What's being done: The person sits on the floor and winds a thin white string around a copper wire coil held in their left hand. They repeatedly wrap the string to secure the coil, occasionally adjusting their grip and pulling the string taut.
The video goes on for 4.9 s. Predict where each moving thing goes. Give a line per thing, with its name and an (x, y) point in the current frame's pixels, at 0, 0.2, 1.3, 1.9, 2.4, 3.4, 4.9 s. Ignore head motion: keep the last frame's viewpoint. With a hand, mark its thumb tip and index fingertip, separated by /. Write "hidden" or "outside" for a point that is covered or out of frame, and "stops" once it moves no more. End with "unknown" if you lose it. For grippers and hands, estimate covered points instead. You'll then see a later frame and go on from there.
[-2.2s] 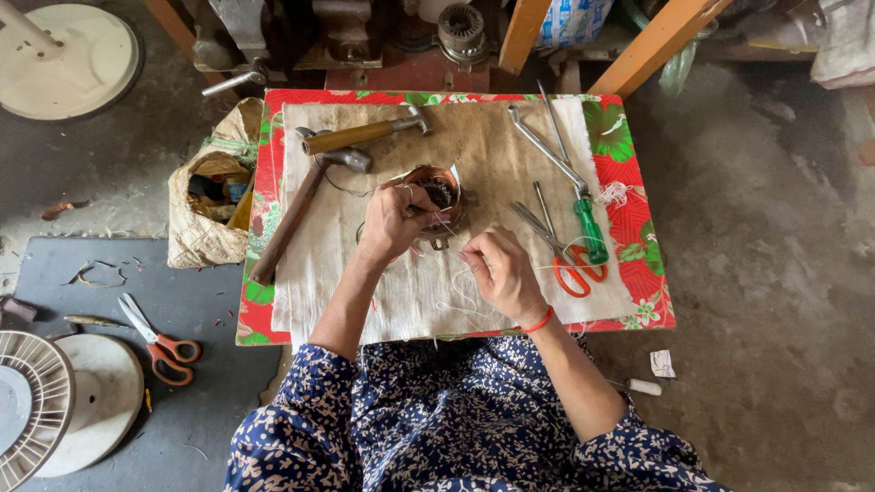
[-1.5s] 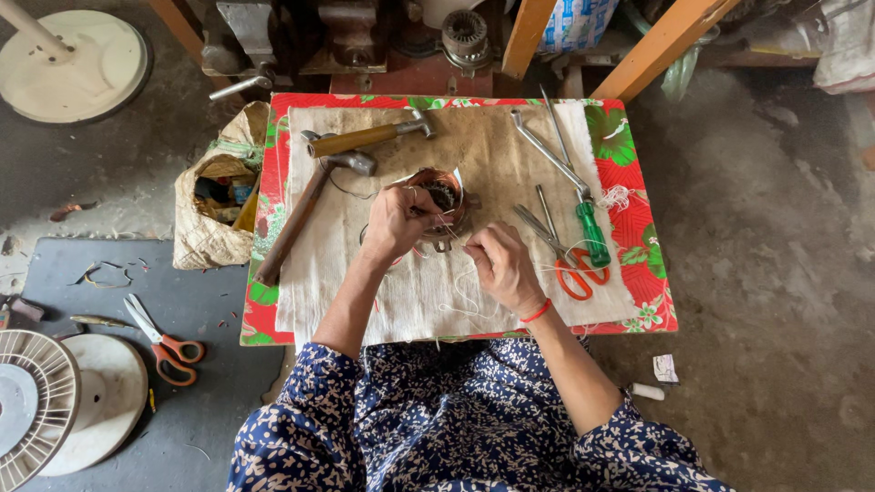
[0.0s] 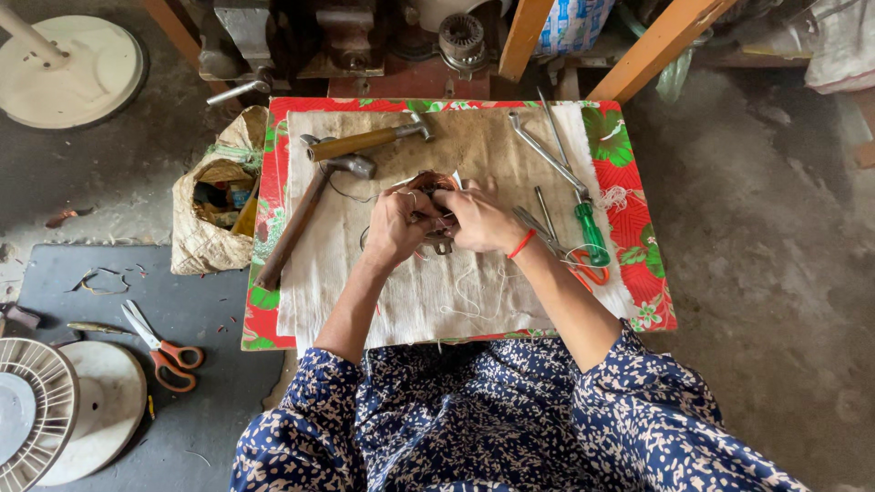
thin white string: (468, 273) (466, 269) (473, 245) (529, 218) (470, 247) (466, 257) (467, 259)
right hand: (462, 232)/(448, 214) (457, 229)/(440, 211) (528, 151)/(529, 146) (652, 171)/(662, 178) (485, 212)/(487, 214) (465, 227)/(471, 227) (478, 264)/(459, 219)

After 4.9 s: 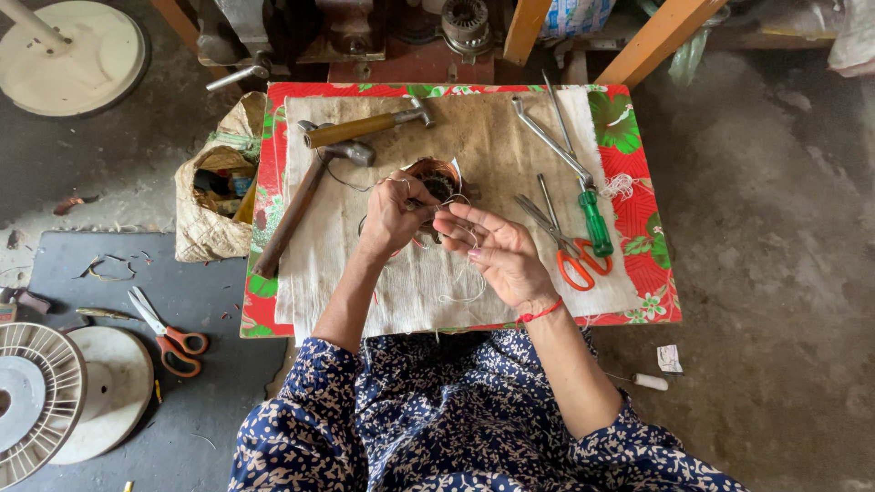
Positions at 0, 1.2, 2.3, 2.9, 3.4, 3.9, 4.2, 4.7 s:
thin white string: (462, 249) (486, 237) (519, 241) (501, 231) (468, 222) (482, 197) (524, 214) (475, 222)
right hand: (473, 254)/(454, 208) (509, 246)/(480, 251) (597, 204)/(594, 204) (561, 184)/(559, 176) (468, 224)/(474, 223) (500, 200)/(504, 205) (626, 238)/(627, 238) (496, 218)/(507, 206)

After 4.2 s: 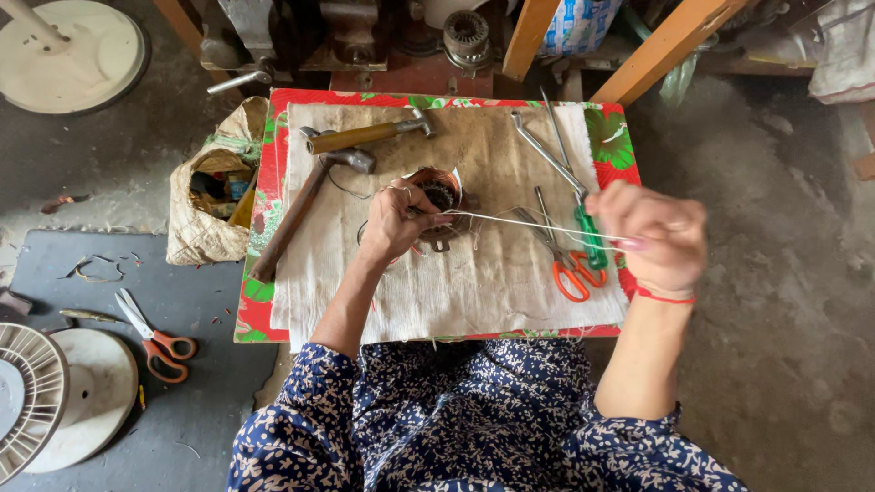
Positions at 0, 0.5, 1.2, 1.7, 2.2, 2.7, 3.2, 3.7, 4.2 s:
thin white string: (526, 224) (476, 231) (487, 216) (524, 233) (488, 226) (490, 229) (505, 264) (465, 227) (461, 201)
right hand: (624, 249)/(625, 248) (496, 228)/(507, 217) (511, 231)/(514, 236) (606, 239)/(607, 245) (474, 244)/(483, 236) (470, 247)/(475, 249) (523, 298)/(538, 298) (455, 243)/(471, 220) (462, 203)/(459, 212)

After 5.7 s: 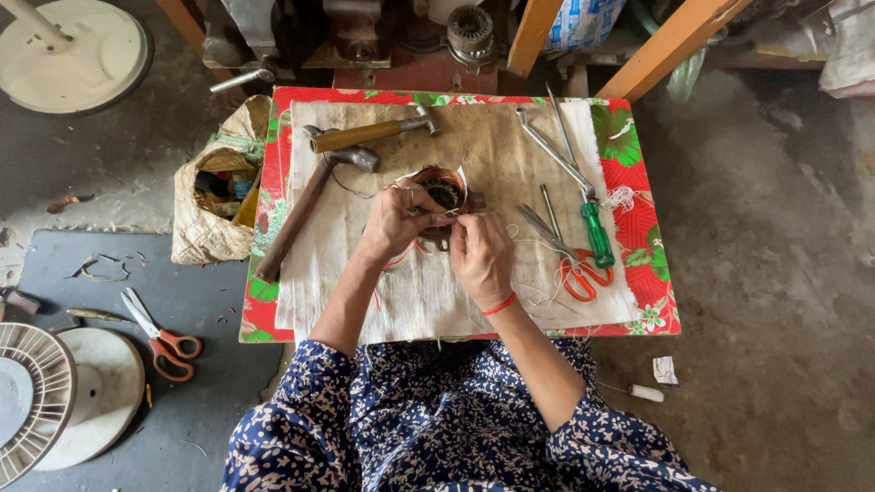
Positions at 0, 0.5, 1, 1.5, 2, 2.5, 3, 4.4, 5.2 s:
thin white string: (520, 253) (522, 257) (529, 259) (461, 234) (467, 231) (457, 203) (456, 210) (455, 212) (455, 202)
right hand: (458, 224)/(462, 222) (463, 235)/(468, 232) (457, 231)/(467, 228) (459, 235)/(468, 239) (470, 235)/(479, 242) (465, 180)/(468, 190) (449, 170)/(460, 181) (454, 200)/(464, 211) (456, 159)/(464, 172)

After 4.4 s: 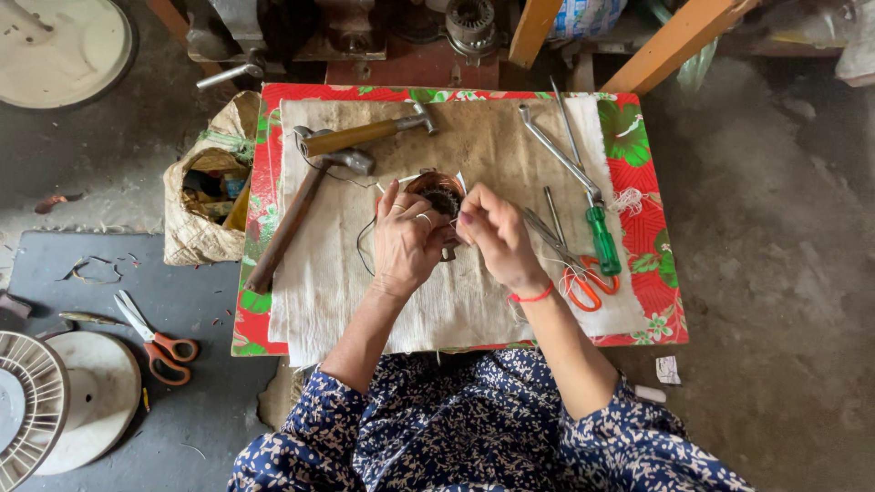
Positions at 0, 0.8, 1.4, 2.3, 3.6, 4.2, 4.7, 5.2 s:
thin white string: (458, 227) (458, 215) (458, 253) (459, 240) (457, 241) (479, 280) (480, 278) (487, 267)
right hand: (457, 214)/(467, 225) (459, 170)/(468, 183) (459, 236)/(465, 248) (462, 223)/(470, 236) (463, 228)/(466, 237) (474, 224)/(471, 199) (470, 232)/(459, 214) (479, 196)/(478, 178)

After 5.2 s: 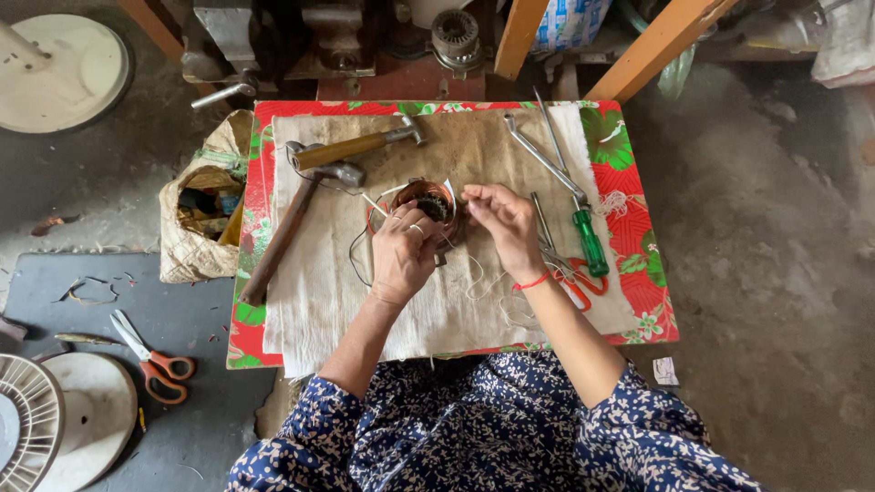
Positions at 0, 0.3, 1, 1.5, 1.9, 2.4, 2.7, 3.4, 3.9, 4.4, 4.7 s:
thin white string: (477, 273) (474, 270) (473, 271) (471, 282) (477, 279) (499, 294) (504, 302) (491, 288) (487, 278) (490, 290) (490, 285)
right hand: (467, 205)/(466, 187) (449, 190)/(447, 183) (451, 188)/(443, 184) (450, 199)/(452, 181) (467, 198)/(460, 184) (544, 273)/(543, 266) (549, 323)/(549, 315) (518, 252)/(500, 250) (495, 253)/(503, 249) (502, 264)/(499, 262) (492, 252)/(492, 249)

